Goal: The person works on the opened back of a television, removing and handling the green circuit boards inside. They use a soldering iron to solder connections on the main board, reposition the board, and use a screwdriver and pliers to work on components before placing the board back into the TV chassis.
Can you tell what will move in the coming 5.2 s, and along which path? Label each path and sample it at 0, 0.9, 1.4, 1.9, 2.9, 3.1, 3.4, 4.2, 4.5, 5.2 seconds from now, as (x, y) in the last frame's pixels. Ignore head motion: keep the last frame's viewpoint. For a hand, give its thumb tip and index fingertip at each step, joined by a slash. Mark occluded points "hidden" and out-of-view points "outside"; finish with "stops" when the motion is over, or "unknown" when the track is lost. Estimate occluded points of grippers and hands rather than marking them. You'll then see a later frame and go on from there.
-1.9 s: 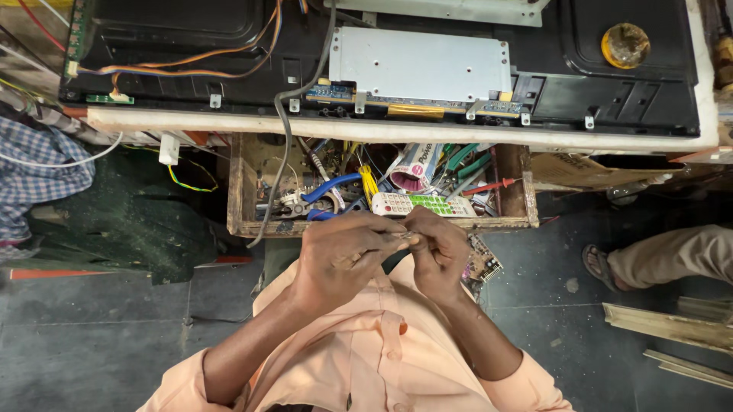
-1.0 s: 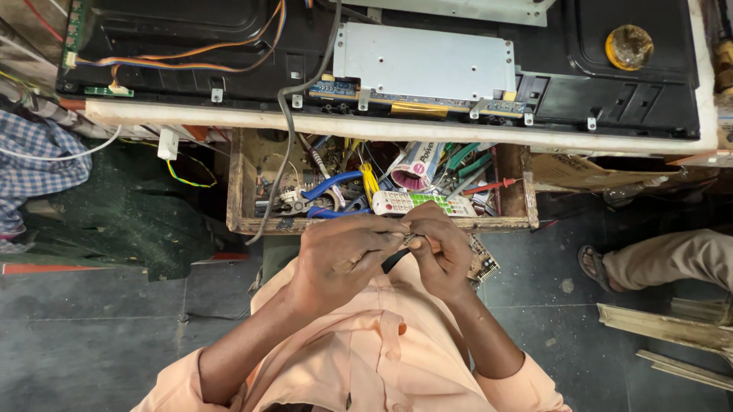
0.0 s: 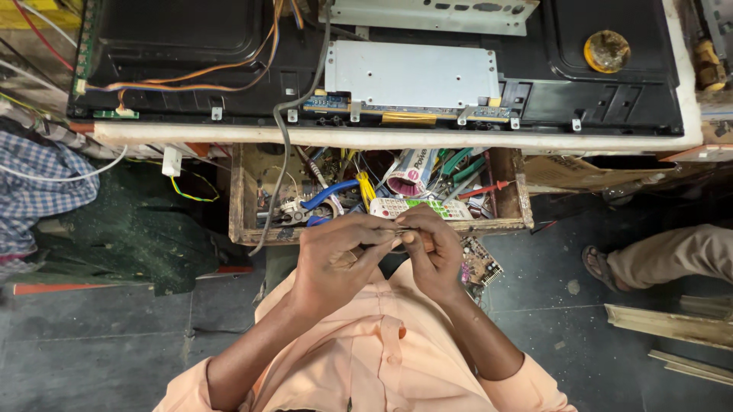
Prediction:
round yellow flux tin: (607, 51) (607, 51) (607, 51) (607, 51) (607, 51) (607, 51) (607, 51) (599, 50) (606, 52) (421, 195)
tiny blue electronic component: (399, 233) (400, 228) (402, 236) (390, 231) (386, 224) (390, 229) (385, 233) (386, 229) (395, 199) (416, 178)
thin metal blade: hidden (428, 216) (426, 225) (448, 214) hidden hidden hidden hidden hidden hidden
left hand: (391, 241)/(387, 235) (388, 235)/(385, 235) (391, 244)/(395, 233) (386, 235)/(386, 225) (380, 232)/(380, 223) (383, 237)/(384, 225) (376, 238)/(374, 234) (382, 235)/(382, 225) (391, 203)/(395, 190) (408, 184)/(415, 169)
right hand: (405, 233)/(403, 223) (424, 228)/(418, 214) (407, 236)/(405, 238) (427, 218)/(423, 227) (409, 230)/(398, 217) (398, 235)/(396, 232) (430, 219)/(431, 218) (601, 54)/(667, 11) (599, 62)/(661, 18) (430, 219)/(459, 158)

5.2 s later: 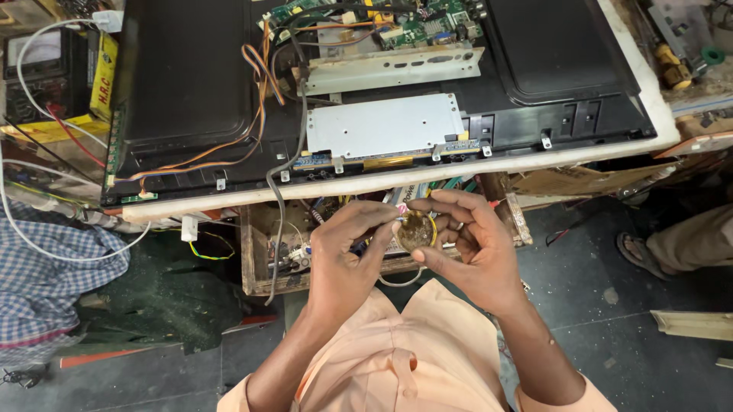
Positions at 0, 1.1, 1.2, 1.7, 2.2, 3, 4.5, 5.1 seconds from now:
round yellow flux tin: (415, 231) (415, 235) (417, 234) (489, 142) (536, 23) hidden hidden hidden
tiny blue electronic component: (397, 220) (402, 223) (404, 222) (380, 198) outside hidden hidden hidden
left hand: (391, 225)/(396, 211) (393, 230)/(397, 217) (393, 231)/(398, 218) (373, 203)/(375, 188) outside outside outside outside
right hand: (420, 254)/(437, 195) (419, 257)/(436, 201) (419, 257)/(436, 201) (485, 170)/(521, 113) (534, 39)/outside outside outside outside

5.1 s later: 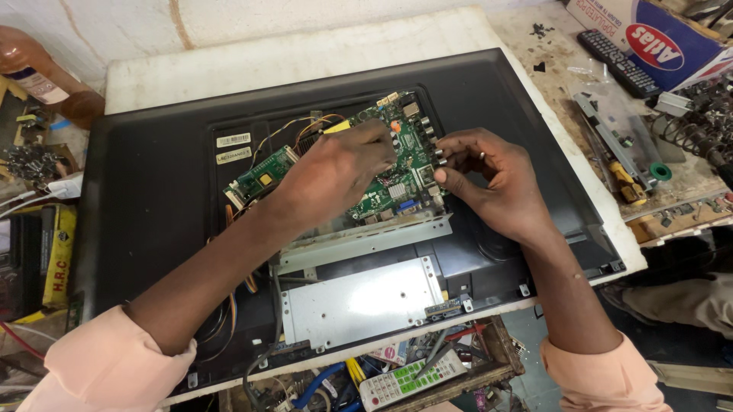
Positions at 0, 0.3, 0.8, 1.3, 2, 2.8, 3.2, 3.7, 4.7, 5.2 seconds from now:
large green main circuit board: (392, 166) (392, 165) (391, 167) (392, 165) (395, 164) (394, 150) (378, 168) (387, 225) (381, 243) (386, 239)
left hand: (370, 165)/(392, 160) (370, 161)/(389, 157) (370, 153)/(394, 153) (375, 165)/(392, 160) (408, 223)/(384, 156) (366, 203)/(373, 146) (346, 220)/(359, 168) (338, 280)/(363, 233) (331, 284)/(372, 244) (321, 273)/(366, 246)
right hand: (437, 176)/(440, 148) (437, 175)/(440, 148) (437, 175)/(439, 147) (439, 174)/(446, 147) (438, 171)/(444, 144) (433, 158)/(428, 137) (410, 201)/(405, 161) (404, 296)/(407, 265) (382, 245)/(350, 208) (375, 244)/(340, 213)

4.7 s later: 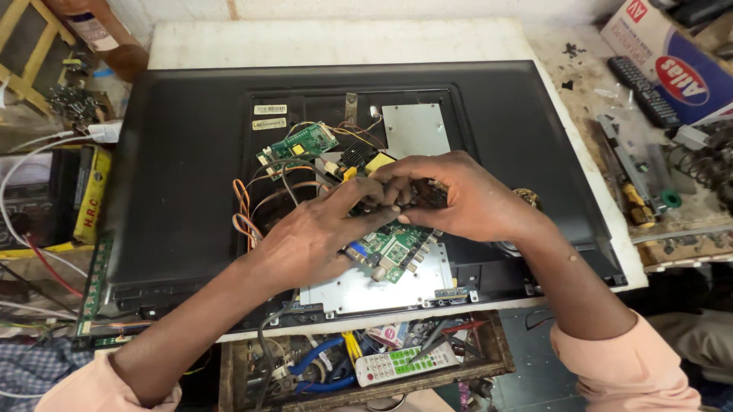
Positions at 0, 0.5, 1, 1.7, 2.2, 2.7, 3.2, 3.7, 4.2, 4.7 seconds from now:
left hand: (348, 248)/(393, 215) (340, 237)/(387, 216) (340, 248)/(380, 204) (334, 244)/(379, 207) (335, 246)/(372, 215) (335, 247)/(366, 221) (336, 247)/(379, 215) (340, 241)/(378, 210) stops
right hand: (402, 218)/(378, 178) (395, 216)/(368, 181) (394, 217)/(370, 173) (396, 213)/(360, 163) (395, 213)/(366, 172) (394, 214)/(365, 174) (391, 212)/(353, 155) (389, 211)/(367, 156) stops

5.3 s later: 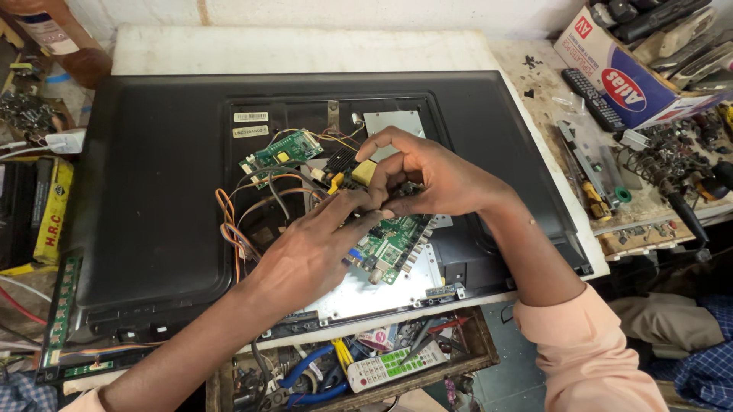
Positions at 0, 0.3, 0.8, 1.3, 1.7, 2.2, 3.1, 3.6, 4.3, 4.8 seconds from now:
large green main circuit board: (385, 225) (384, 226) (383, 228) (383, 226) (384, 225) (385, 225) (388, 219) (390, 220) (382, 182) (372, 118)
left hand: (337, 251)/(380, 213) (335, 254)/(382, 215) (343, 247)/(378, 218) (346, 248)/(378, 214) (348, 248)/(378, 214) (349, 250)/(377, 214) (341, 251)/(377, 216) (342, 253)/(379, 215) (343, 205)/(371, 164) (358, 148)/(338, 121)
right hand: (385, 217)/(359, 160) (382, 221)/(355, 169) (381, 222)/(355, 173) (386, 220)/(359, 172) (384, 221)/(355, 171) (384, 220)/(357, 170) (431, 200)/(410, 145) (617, 234)/(634, 185) (705, 216)/(695, 211) (708, 208)/(691, 212)

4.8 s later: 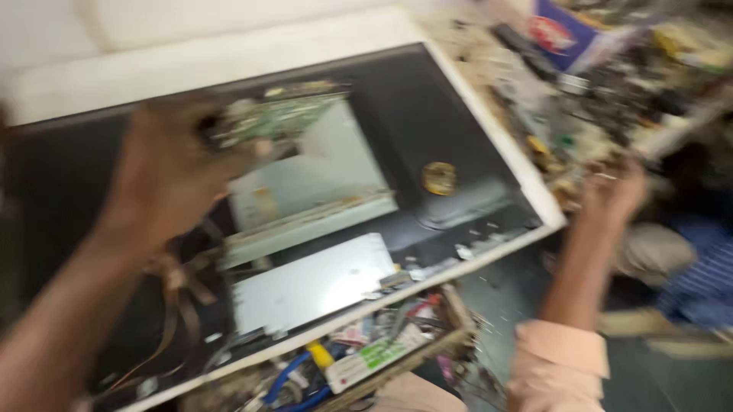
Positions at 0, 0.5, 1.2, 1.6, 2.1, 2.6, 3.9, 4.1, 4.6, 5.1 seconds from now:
large green main circuit board: (275, 117) (266, 84) stops
left hand: (265, 151)/(241, 127) (256, 116)/(243, 103) stops
right hand: (644, 136)/(630, 144) (621, 178)/(613, 166) (407, 149)/(405, 123) (404, 145)/(402, 117) stops

